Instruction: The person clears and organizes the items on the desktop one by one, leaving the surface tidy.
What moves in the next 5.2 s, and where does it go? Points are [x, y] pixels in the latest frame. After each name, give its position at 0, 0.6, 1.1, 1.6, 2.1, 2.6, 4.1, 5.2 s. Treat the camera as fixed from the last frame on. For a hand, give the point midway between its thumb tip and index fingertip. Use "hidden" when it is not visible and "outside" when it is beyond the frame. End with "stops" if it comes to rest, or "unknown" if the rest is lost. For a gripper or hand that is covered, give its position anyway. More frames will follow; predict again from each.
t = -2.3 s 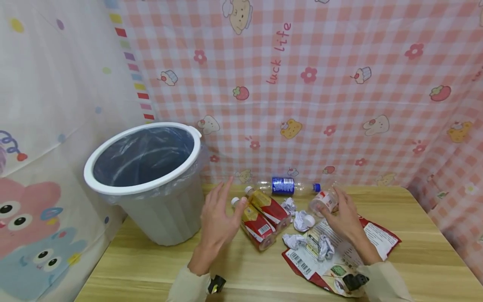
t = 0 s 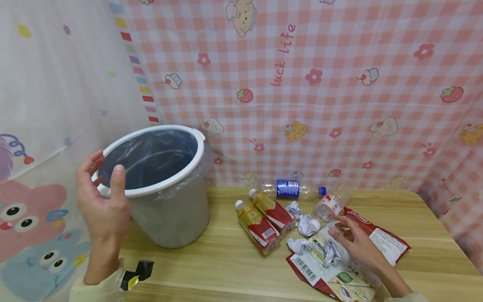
gray trash bin with white rim and plastic liner: [156, 187] [156, 187] [156, 187] [157, 186] [157, 186] [157, 185] [163, 188] [175, 189]
round crumpled paper ball with print: [331, 253] [331, 253] [331, 253] [331, 252] [332, 252] [332, 251] [330, 222] [310, 183]
left hand: [115, 159] [103, 160] [97, 162] [101, 164] [108, 165] [110, 167] [117, 168] [128, 166]
right hand: [325, 220] [323, 228] [320, 235] [317, 241] [317, 243] [318, 241] [318, 214] [300, 175]

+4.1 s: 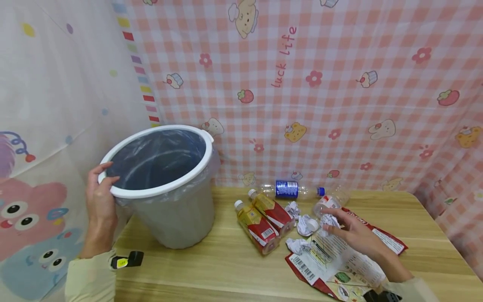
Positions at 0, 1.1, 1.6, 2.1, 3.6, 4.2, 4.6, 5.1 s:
gray trash bin with white rim and plastic liner: [164, 187] [176, 188] stops
round crumpled paper ball with print: [329, 222] [310, 183] [299, 171] [284, 159] [237, 147] [217, 141] [205, 141] [197, 146]
left hand: [118, 167] [129, 165] stops
right hand: [317, 214] [300, 175] [291, 163] [276, 152] [232, 140] [211, 134] [201, 134] [194, 139]

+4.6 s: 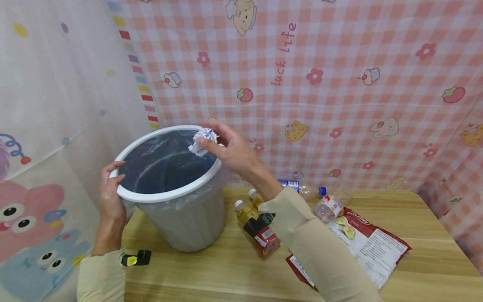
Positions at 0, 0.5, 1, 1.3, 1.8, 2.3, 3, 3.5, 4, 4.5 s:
round crumpled paper ball with print: [203, 141] [195, 146] [195, 151] [195, 151] hidden hidden hidden hidden hidden hidden
right hand: [199, 134] [192, 139] [192, 143] [192, 143] [192, 140] [194, 140] [205, 143] [224, 148] [241, 153] [254, 164]

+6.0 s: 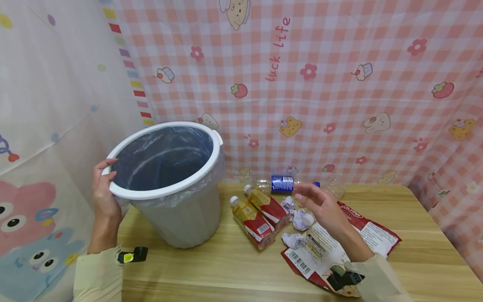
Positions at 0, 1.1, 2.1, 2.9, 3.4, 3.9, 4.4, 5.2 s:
right hand: [292, 190] [297, 220] [297, 229] [293, 234] stops

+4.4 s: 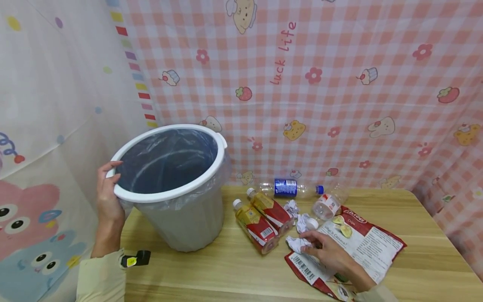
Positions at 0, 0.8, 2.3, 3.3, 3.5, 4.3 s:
oblong crumpled white paper wad: [297, 244] [299, 244] [298, 229] [292, 209] [291, 205] [283, 188]
right hand: [295, 238] [297, 238] [298, 224] [292, 205] [291, 200] [284, 186]

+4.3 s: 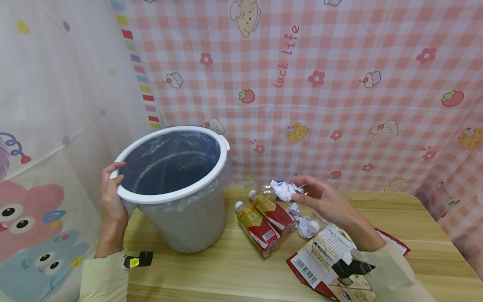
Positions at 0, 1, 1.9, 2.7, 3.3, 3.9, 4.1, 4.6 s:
oblong crumpled white paper wad: [285, 190] [273, 173] [248, 150] [229, 146] [214, 145] [202, 147] [197, 146] [193, 150]
right hand: [286, 188] [275, 171] [253, 150] [234, 145] [219, 145] [208, 146] [204, 146] [199, 149]

